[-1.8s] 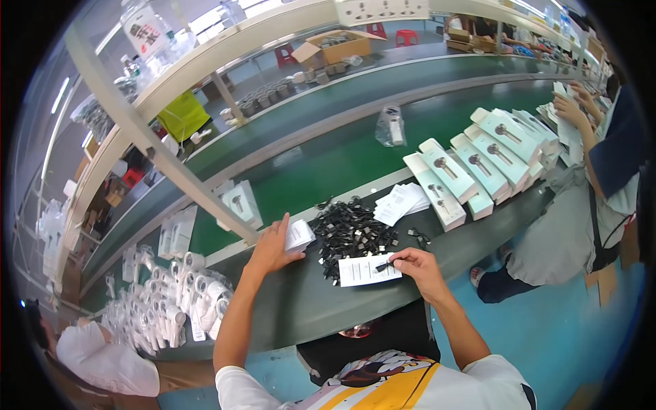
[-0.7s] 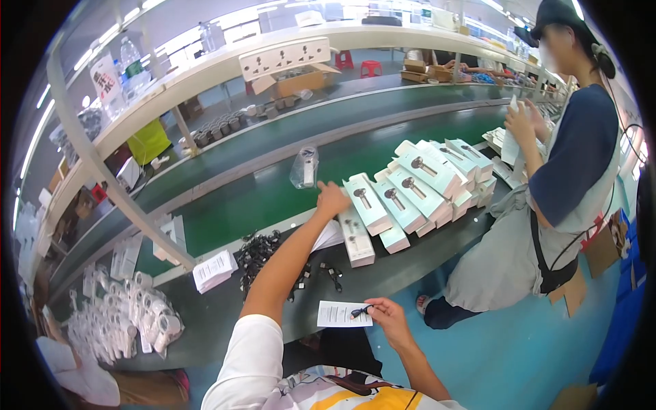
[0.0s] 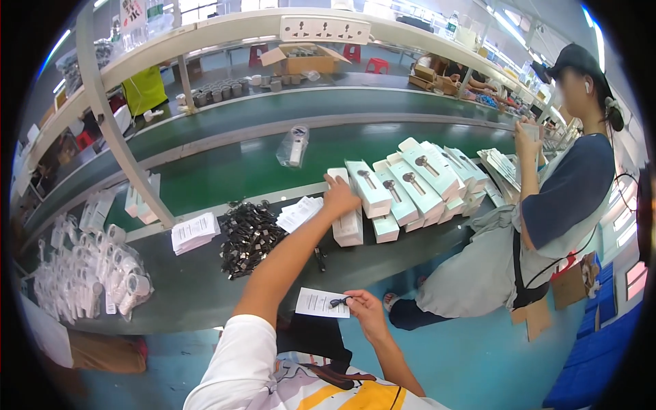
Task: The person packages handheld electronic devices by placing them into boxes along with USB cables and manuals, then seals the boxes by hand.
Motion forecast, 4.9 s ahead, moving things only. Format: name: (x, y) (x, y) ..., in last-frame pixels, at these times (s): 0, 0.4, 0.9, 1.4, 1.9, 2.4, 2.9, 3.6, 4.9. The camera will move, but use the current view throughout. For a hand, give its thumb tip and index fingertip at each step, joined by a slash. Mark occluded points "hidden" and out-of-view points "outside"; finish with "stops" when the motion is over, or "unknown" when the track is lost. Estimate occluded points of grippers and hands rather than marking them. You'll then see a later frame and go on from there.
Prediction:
mint green fan box: (344, 213) (248, 210) (185, 297) (180, 322) (193, 321) (194, 298) (184, 163) (163, 186) (163, 186)
white paper manual: (322, 303) (321, 294) (238, 273) (203, 275) (205, 293) hidden hidden hidden hidden
black coiled USB cable: (339, 301) (339, 290) (252, 266) (215, 262) (200, 294) hidden hidden hidden hidden
white paper manual: hidden hidden hidden hidden hidden hidden (206, 230) (212, 229) (222, 239)
left hand: (357, 200)/(332, 176) (247, 234)/(253, 181) (192, 319)/(179, 279) (161, 324)/(186, 308) (178, 312)/(213, 306) (179, 294)/(206, 281) (193, 179)/(180, 153) (203, 246)/(199, 219) (219, 252)/(220, 228)
right hand: (347, 301)/(344, 295) (346, 288)/(344, 280) (263, 262)/(259, 255) (225, 257)/(220, 250) (206, 290)/(202, 283) (226, 266)/(232, 264) (238, 184)/(241, 185) (247, 223)/(243, 220) (259, 244)/(255, 233)

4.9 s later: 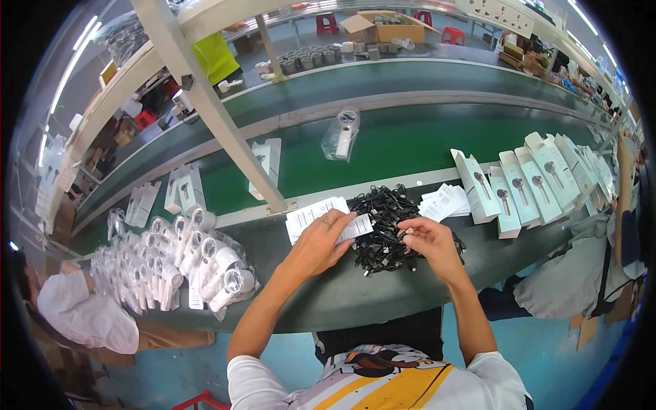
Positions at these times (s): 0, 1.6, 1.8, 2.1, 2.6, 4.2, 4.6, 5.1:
mint green fan box: (476, 187) (476, 187) (476, 187) (470, 193) (484, 174) (397, 250) (394, 248) (402, 247)
white paper manual: (351, 229) (441, 263) (466, 269) (461, 275) (517, 246) (432, 234) stops
black coiled USB cable: (407, 234) (462, 270) (478, 275) (478, 282) (528, 256) (436, 243) (431, 236) (429, 238)
left hand: (350, 245)/(355, 218) (517, 377)/(535, 370) (505, 220)/(512, 197) (488, 194)/(467, 159) (469, 188)/(466, 146) (360, 277)/(393, 248) (360, 273)/(392, 248) (365, 275)/(398, 249)
right hand: (405, 239)/(399, 225) (469, 265)/(465, 247) (481, 269)/(477, 251) (488, 280)/(487, 264) (533, 257)/(532, 251) (447, 233)/(443, 227) (443, 229)/(439, 222) (437, 232)/(436, 233)

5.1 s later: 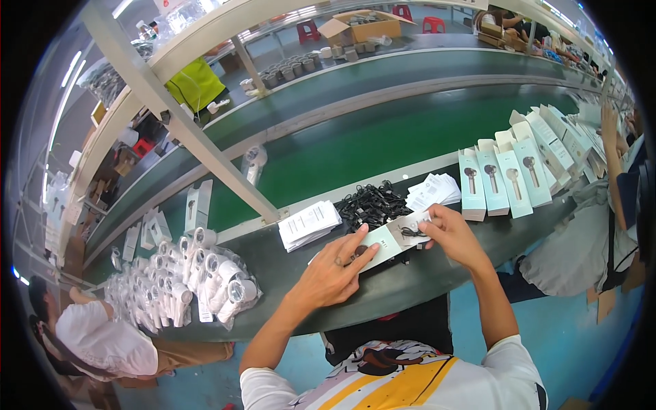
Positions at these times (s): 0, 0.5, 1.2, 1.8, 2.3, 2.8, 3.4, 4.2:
mint green fan box: (377, 246) (384, 250) (394, 243) (327, 156) (286, 166) (220, 202) stops
black coiled USB cable: hidden hidden hidden (456, 243) (449, 246) (445, 241) (425, 237) (421, 242)
left hand: (352, 275)/(378, 248) (360, 274)/(389, 251) (366, 270)/(393, 243) (319, 187)/(307, 150) (313, 167)/(299, 149) (312, 233)/(304, 208) (315, 229)/(306, 205) (315, 228)/(306, 203)
right hand: (419, 225)/(420, 226) (412, 227)/(408, 221) (407, 226)/(409, 231) (478, 230)/(478, 221) (455, 250)/(456, 244) (449, 241)/(447, 233) (436, 230)/(430, 226) (422, 233)/(421, 234)

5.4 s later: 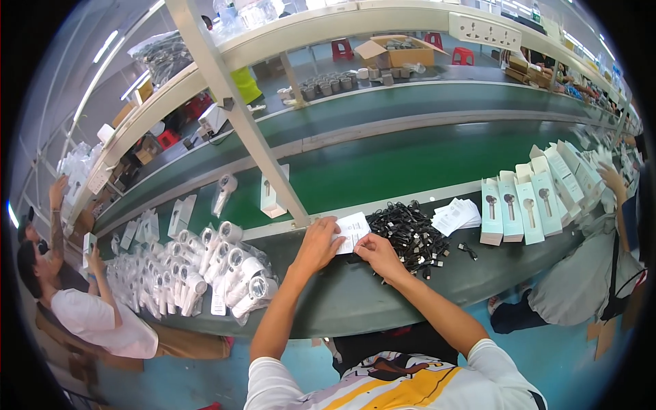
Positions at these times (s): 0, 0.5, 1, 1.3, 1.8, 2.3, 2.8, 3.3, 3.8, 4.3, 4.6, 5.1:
mint green fan box: (491, 210) (491, 210) (491, 210) (491, 210) (491, 210) (491, 210) (489, 206) (461, 203) (398, 247) (398, 246) (402, 240) (419, 246)
white paper manual: (351, 231) (383, 241) (406, 261) (407, 254) (418, 270) (454, 272) (483, 280) (514, 244) (442, 234) (448, 230) (452, 227) (441, 237)
black coiled USB cable: (359, 256) (410, 252) (427, 270) (429, 266) (437, 267) (455, 276) (488, 283) (520, 249) (447, 229) (457, 228) (462, 230) hidden
left hand: (342, 241)/(337, 223) (344, 249)/(335, 214) (340, 249)/(335, 215) (354, 245)/(344, 208) (410, 266)/(407, 263) (450, 258)/(450, 253) (499, 229)/(486, 198) (432, 241)/(435, 198) (359, 281)/(379, 247) (355, 281)/(375, 250) (356, 280)/(375, 247) (363, 286)/(383, 253)
right hand: (355, 249)/(357, 248) (408, 247)/(408, 245) (431, 265)/(430, 263) (432, 261)/(431, 259) (447, 260)/(443, 256) (463, 269)/(461, 265) (495, 284)/(499, 279) (530, 247)/(528, 242) (457, 221)/(456, 220) (467, 222)/(466, 221) (474, 225)/(473, 224) (439, 237)/(433, 236)

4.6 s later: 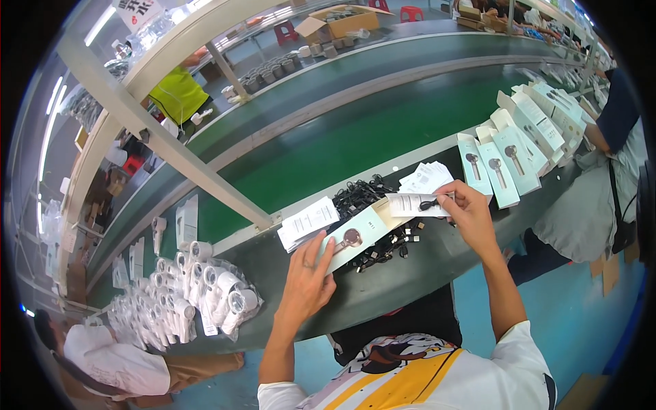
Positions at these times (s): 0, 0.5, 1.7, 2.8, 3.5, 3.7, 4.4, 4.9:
mint green fan box: (354, 236) (372, 241) (264, 172) stops
mint green fan box: (475, 169) (475, 169) (475, 169) (475, 169) (471, 165) (468, 169) (412, 198) (366, 197)
white paper manual: (415, 205) (400, 219) hidden hidden hidden hidden hidden hidden
white paper manual: hidden hidden (394, 163) (429, 197) (477, 227) (480, 230) (452, 170) (423, 172)
black coiled USB cable: hidden hidden (454, 225) (455, 196) (489, 234) (489, 238) (465, 178) (436, 175)
left hand: (325, 278)/(334, 242) (334, 282)/(344, 246) (351, 172)/(341, 156) (418, 203)/(417, 200) (486, 190)/(466, 158) (477, 181)/(456, 150) (371, 231)/(380, 181) (336, 233)/(339, 187)
right hand: (442, 195)/(440, 194) (404, 216)/(399, 214) (457, 232)/(460, 228) (463, 192)/(464, 188) (501, 229)/(498, 217) (500, 233)/(496, 229) (480, 172)/(477, 169) (446, 167)/(441, 166)

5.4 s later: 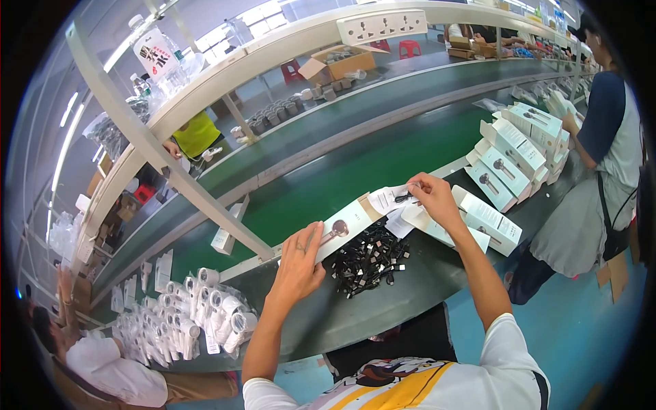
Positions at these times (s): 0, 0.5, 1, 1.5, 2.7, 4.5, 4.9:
mint green fan box: (341, 228) (343, 234) (286, 200) (266, 210) stops
white paper manual: (303, 253) (303, 253) (303, 253) (303, 253) (400, 258) (439, 242) (441, 243)
black coiled USB cable: hidden hidden hidden (425, 255) (402, 262) (456, 239) (448, 245)
left hand: (318, 265)/(322, 225) (326, 271)/(328, 230) (312, 213)/(295, 196) (336, 244)/(327, 219) (396, 269)/(400, 247) (420, 240)/(425, 233) (430, 241)/(436, 235)
right hand: (408, 190)/(407, 189) (376, 210)/(375, 206) (382, 243)/(380, 236) (424, 254)/(421, 241) (413, 253)/(414, 251) (466, 234)/(464, 224) (459, 243)/(458, 240)

